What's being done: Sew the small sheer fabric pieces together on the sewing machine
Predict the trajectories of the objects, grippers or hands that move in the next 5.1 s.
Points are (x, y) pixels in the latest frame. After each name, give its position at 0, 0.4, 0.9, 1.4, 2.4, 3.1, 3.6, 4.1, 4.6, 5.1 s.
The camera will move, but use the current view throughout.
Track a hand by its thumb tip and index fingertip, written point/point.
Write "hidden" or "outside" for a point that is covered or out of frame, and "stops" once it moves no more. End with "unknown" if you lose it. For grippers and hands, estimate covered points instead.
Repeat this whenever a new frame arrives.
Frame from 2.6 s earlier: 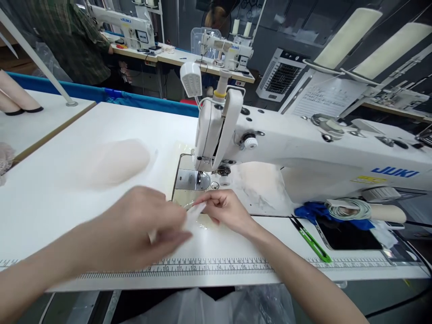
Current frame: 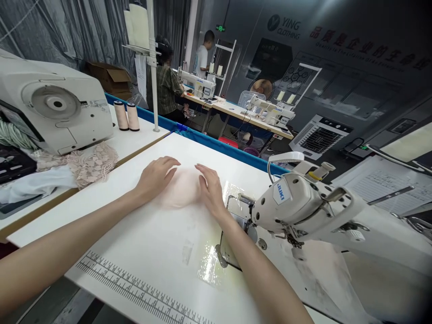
sheer pale pink fabric piece: hidden hidden hidden (330, 282) (286, 323) (271, 294) (248, 273) (253, 269) (254, 271) (257, 272)
left hand: (176, 170)/(180, 167) (185, 199)/(183, 168) (193, 212)/(206, 202) unknown
right hand: (202, 178)/(194, 168) (211, 191)/(202, 176) (270, 301)/(252, 275) (358, 318)/(351, 299) (286, 312)/outside (270, 271)/(269, 292) (260, 262)/(260, 264) (260, 262)/(257, 257) (260, 266)/(258, 260) (263, 263)/(257, 263)

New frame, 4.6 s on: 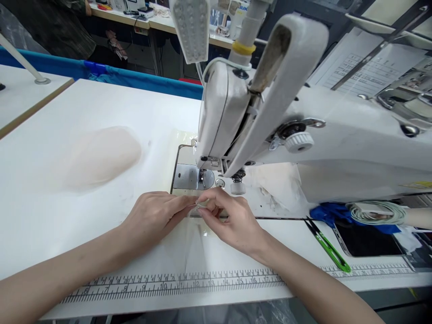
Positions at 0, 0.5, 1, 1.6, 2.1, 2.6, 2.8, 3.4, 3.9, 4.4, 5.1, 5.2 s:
sheer pale pink fabric piece: (194, 218) (195, 219) (196, 225) (199, 213) (198, 209) (200, 204) (200, 203) (202, 200) (202, 199) (205, 201) (208, 196) (206, 200)
left hand: (192, 205)/(197, 201) (192, 206)/(184, 210) (191, 215)/(195, 217) (192, 202)/(196, 196) (193, 200)/(204, 190) (196, 199)/(207, 187) (197, 198)/(207, 186) (197, 199)/(205, 186) (193, 205)/(196, 196) (189, 204)/(186, 209) (197, 196)/(184, 212) (195, 203)/(191, 215)
right hand: (203, 210)/(198, 206) (202, 208)/(197, 210) (203, 223)/(203, 228) (200, 192)/(199, 197) (207, 198)/(205, 186) (209, 193)/(211, 189) (209, 191)/(211, 187) (210, 192)/(212, 188) (214, 195)/(211, 193) (219, 208)/(222, 214) (222, 196)/(210, 195) (221, 202)/(211, 202)

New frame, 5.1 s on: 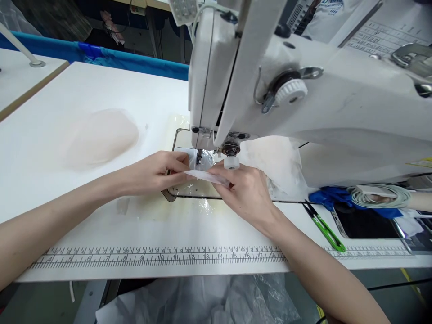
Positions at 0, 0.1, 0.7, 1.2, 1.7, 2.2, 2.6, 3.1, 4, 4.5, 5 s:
sheer pale pink fabric piece: (204, 176) (202, 179) (199, 178) (201, 175) (201, 166) (201, 171) (198, 176) (198, 173) (198, 171) (197, 166) (197, 164)
left hand: (193, 175)/(180, 190) (191, 182)/(187, 194) (184, 196)/(199, 187) (190, 177)/(201, 169) (189, 167)/(193, 170) (193, 172)/(197, 175) (187, 185)/(202, 181) (190, 177)/(200, 173) (189, 173)/(197, 169) (190, 168)/(198, 166) (190, 167)/(198, 164)
right hand: (218, 176)/(206, 175) (217, 182)/(207, 183) (213, 186)/(211, 194) (215, 171)/(206, 174) (213, 169)/(207, 170) (209, 172)/(205, 173) (210, 181)/(203, 186) (209, 175)/(205, 181) (210, 174)/(204, 177) (210, 170)/(204, 170) (210, 169)/(203, 168)

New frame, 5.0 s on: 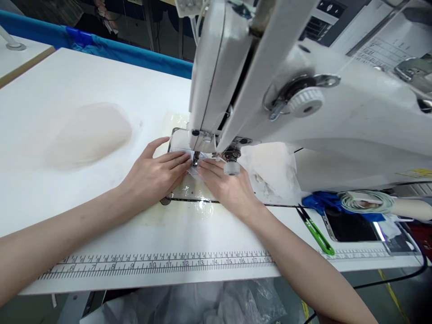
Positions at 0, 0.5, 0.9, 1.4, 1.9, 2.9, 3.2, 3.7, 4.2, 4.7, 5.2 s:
sheer pale pink fabric piece: (194, 166) (193, 164) (190, 168) (193, 173) (193, 173) (188, 174) (194, 171) (195, 169) (194, 170) (195, 172) (188, 173)
left hand: (186, 169)/(194, 166) (187, 171)/(196, 159) (181, 173)/(185, 170) (187, 178)/(195, 174) (186, 179)/(194, 172) unknown
right hand: (207, 171)/(200, 170) (210, 173)/(201, 175) (210, 184)/(191, 182) (206, 179)/(202, 185) (203, 180)/(204, 183) (184, 200)/(195, 187) (209, 176)/(206, 186) (206, 176)/(204, 181) (206, 175)/(205, 183) (206, 177)/(205, 184) (197, 186)/(199, 191)

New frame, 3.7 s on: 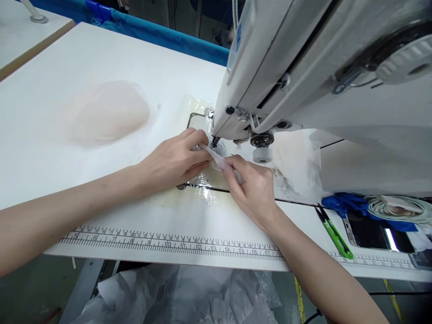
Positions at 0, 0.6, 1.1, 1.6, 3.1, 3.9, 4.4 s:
left hand: (209, 161)/(208, 160) (208, 160)/(203, 162) (204, 156)/(200, 162) (184, 174)/(191, 149) (200, 171)/(214, 160) (200, 169)/(212, 157) (197, 173)/(210, 163)
right hand: (227, 163)/(223, 170) (226, 163)/(224, 172) (226, 164)/(224, 173) (217, 173)/(217, 179) (223, 171)/(220, 161) (222, 171)/(219, 161) (224, 173)/(215, 181)

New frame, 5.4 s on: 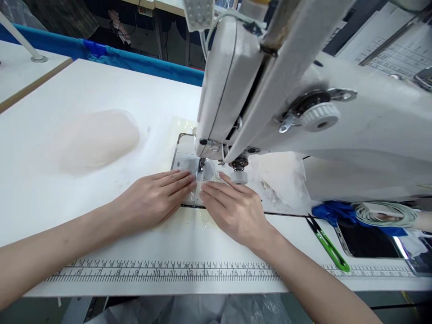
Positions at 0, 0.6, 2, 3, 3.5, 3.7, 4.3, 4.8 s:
sheer pale pink fabric piece: (198, 182) (198, 180) (197, 172) (187, 197) (194, 210) (192, 213) (194, 212) (194, 208)
left hand: (184, 197)/(198, 187) (187, 197)/(200, 186) (192, 187)/(197, 169) (178, 182)/(174, 175) (198, 197)/(193, 203) (191, 198)/(188, 204) (195, 201)/(194, 207) (185, 195)/(193, 193)
right hand: (208, 195)/(203, 196) (206, 195)/(200, 192) (219, 181)/(204, 174) (211, 203)/(201, 219) (196, 201)/(195, 200) (199, 200)/(199, 200) (199, 200)/(198, 206) (203, 200)/(196, 194)

